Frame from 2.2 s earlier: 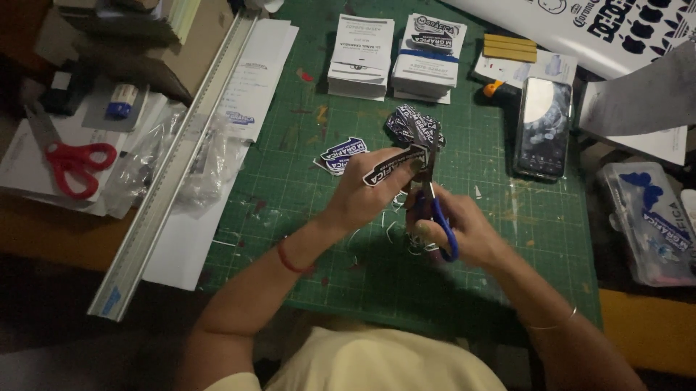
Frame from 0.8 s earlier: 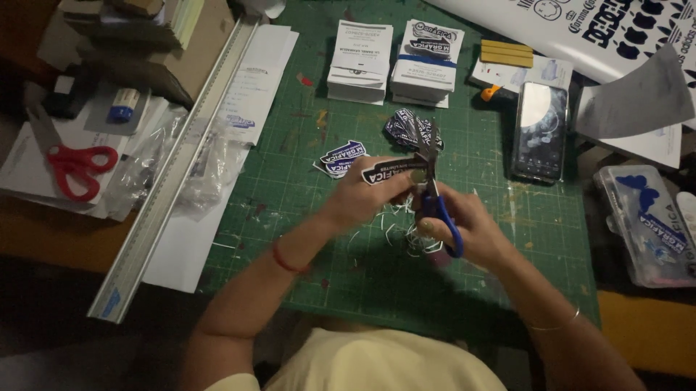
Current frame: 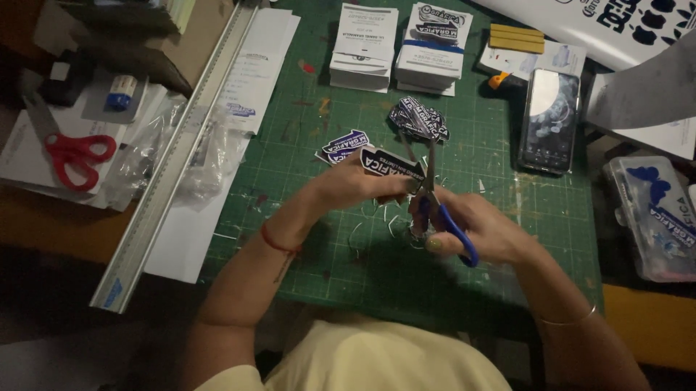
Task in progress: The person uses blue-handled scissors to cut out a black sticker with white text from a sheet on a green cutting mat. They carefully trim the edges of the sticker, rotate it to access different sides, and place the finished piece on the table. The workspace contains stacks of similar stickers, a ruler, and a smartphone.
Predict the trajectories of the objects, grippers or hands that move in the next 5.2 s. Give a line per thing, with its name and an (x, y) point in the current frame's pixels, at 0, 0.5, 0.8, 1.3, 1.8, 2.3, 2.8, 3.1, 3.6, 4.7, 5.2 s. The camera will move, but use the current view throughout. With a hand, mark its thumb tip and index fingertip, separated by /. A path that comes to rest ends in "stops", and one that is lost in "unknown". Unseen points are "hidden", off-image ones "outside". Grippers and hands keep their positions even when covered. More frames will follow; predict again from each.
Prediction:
blue-handled scissors: (428, 195) (428, 195) (426, 194) (427, 194) (428, 192) (453, 174) (473, 159) (429, 187) stops
black sticker with white text: (391, 166) (391, 167) (389, 167) (388, 168) (389, 169) (410, 186) (439, 148) (421, 136) (430, 146) stops
left hand: (412, 187)/(402, 200) (411, 188)/(401, 200) (409, 191)/(396, 204) (410, 190)/(399, 204) (412, 192)/(405, 203) (421, 215)/(424, 209) (423, 175)/(431, 170) (408, 162)/(406, 163) stops
right hand: (422, 245)/(417, 224) (423, 247)/(420, 228) (422, 247)/(420, 231) (421, 244)/(419, 229) (420, 237)/(420, 228) (431, 207)/(435, 202) (441, 186)/(447, 179) (409, 230)/(414, 208) (415, 239)/(417, 218) stops

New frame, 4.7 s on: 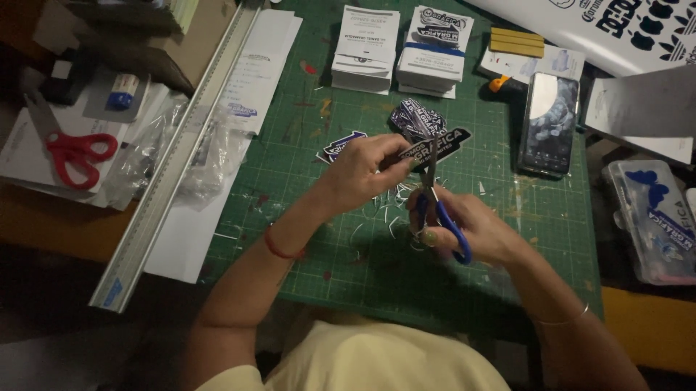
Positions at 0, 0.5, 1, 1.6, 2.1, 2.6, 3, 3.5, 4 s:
blue-handled scissors: (428, 189) (427, 188) (427, 186) (444, 189) (442, 188) (447, 187) (453, 185) (458, 182) (459, 177)
black sticker with white text: (434, 149) (436, 150) (435, 147) (430, 144) (431, 147) (434, 152) (440, 159) (444, 164) (441, 158)
left hand: (413, 165)/(412, 165) (411, 165)/(411, 164) (412, 164)/(411, 163) (429, 175)/(424, 194) (424, 179)/(417, 195) (431, 182)/(428, 196) (435, 190)/(436, 200) (436, 193)/(434, 207) (428, 188)/(438, 159)
right hand: (416, 238)/(414, 223) (419, 237)/(419, 223) (418, 234)/(418, 222) (424, 235)/(422, 221) (422, 236)/(421, 222) (415, 228)/(417, 217) (421, 224)/(424, 217) (430, 221)/(430, 211) (431, 216)/(430, 200)

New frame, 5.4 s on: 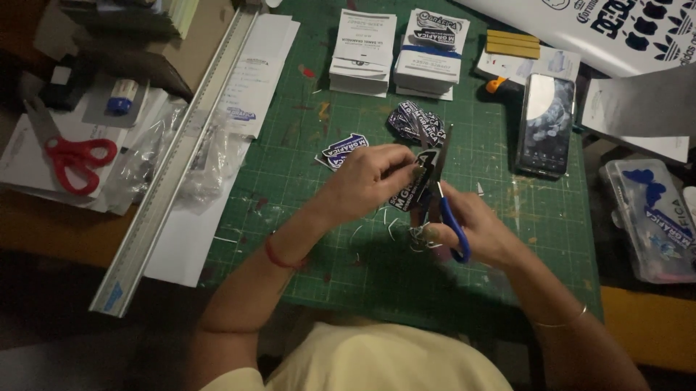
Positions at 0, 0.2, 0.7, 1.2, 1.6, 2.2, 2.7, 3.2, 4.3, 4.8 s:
blue-handled scissors: (437, 190) (437, 190) (429, 197) (428, 204) (430, 198) (443, 192) (442, 189) (443, 186) (508, 150) (483, 160)
black sticker with white text: (414, 181) (414, 182) (398, 190) (392, 195) (397, 190) (422, 194) (425, 193) (428, 190) (442, 187) (424, 185)
left hand: (416, 172)/(418, 177) (415, 172)/(418, 178) (401, 183)/(404, 186) (399, 187)/(400, 195) (403, 183)/(400, 192) (426, 184)/(416, 200) (425, 178)/(416, 194) (426, 177)/(420, 193) (451, 239)/(452, 192) (437, 189)/(439, 189)
right hand: (413, 239)/(419, 223) (415, 239)/(417, 221) (423, 246)/(422, 232) (430, 253)/(423, 239) (428, 249)/(422, 233) (436, 249)/(428, 228) (424, 240)/(419, 224) (426, 230)/(418, 219) (472, 173)/(468, 174) (452, 190)/(451, 182)

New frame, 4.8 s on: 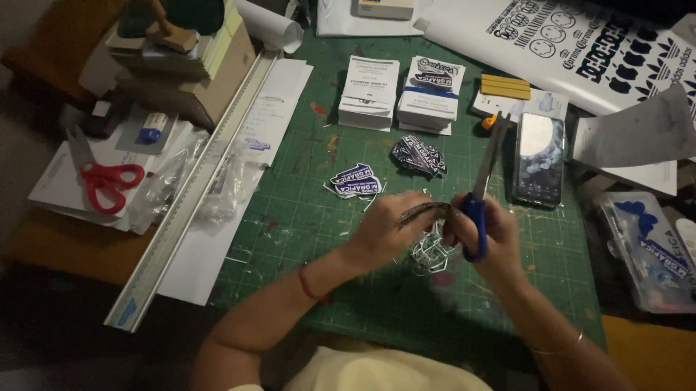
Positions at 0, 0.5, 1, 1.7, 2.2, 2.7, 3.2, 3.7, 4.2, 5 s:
blue-handled scissors: (480, 190) (460, 200) (444, 207) (430, 210) (430, 210) (431, 211) (423, 212) (431, 209) (425, 220) (429, 217)
black sticker with white text: (425, 212) (393, 180) (391, 178) (391, 175) (391, 175) (383, 171) (381, 172) (384, 175) (389, 179) (399, 190)
left hand: (437, 216)/(439, 215) (417, 190)/(414, 209) (415, 186)/(410, 207) (410, 185)/(409, 202) (409, 186)/(410, 201) (407, 180)/(408, 193) (400, 179)/(403, 193) (405, 176)/(405, 199) (410, 184)/(406, 208) (421, 192)/(414, 215)
right hand: (451, 217)/(451, 209) (433, 232)/(435, 219) (419, 236)/(420, 224) (410, 249)/(413, 231) (412, 252)/(413, 234) (410, 251)/(405, 232) (400, 248)/(390, 224) (408, 246)/(404, 228) (400, 262)/(401, 246) (401, 257)/(404, 240)

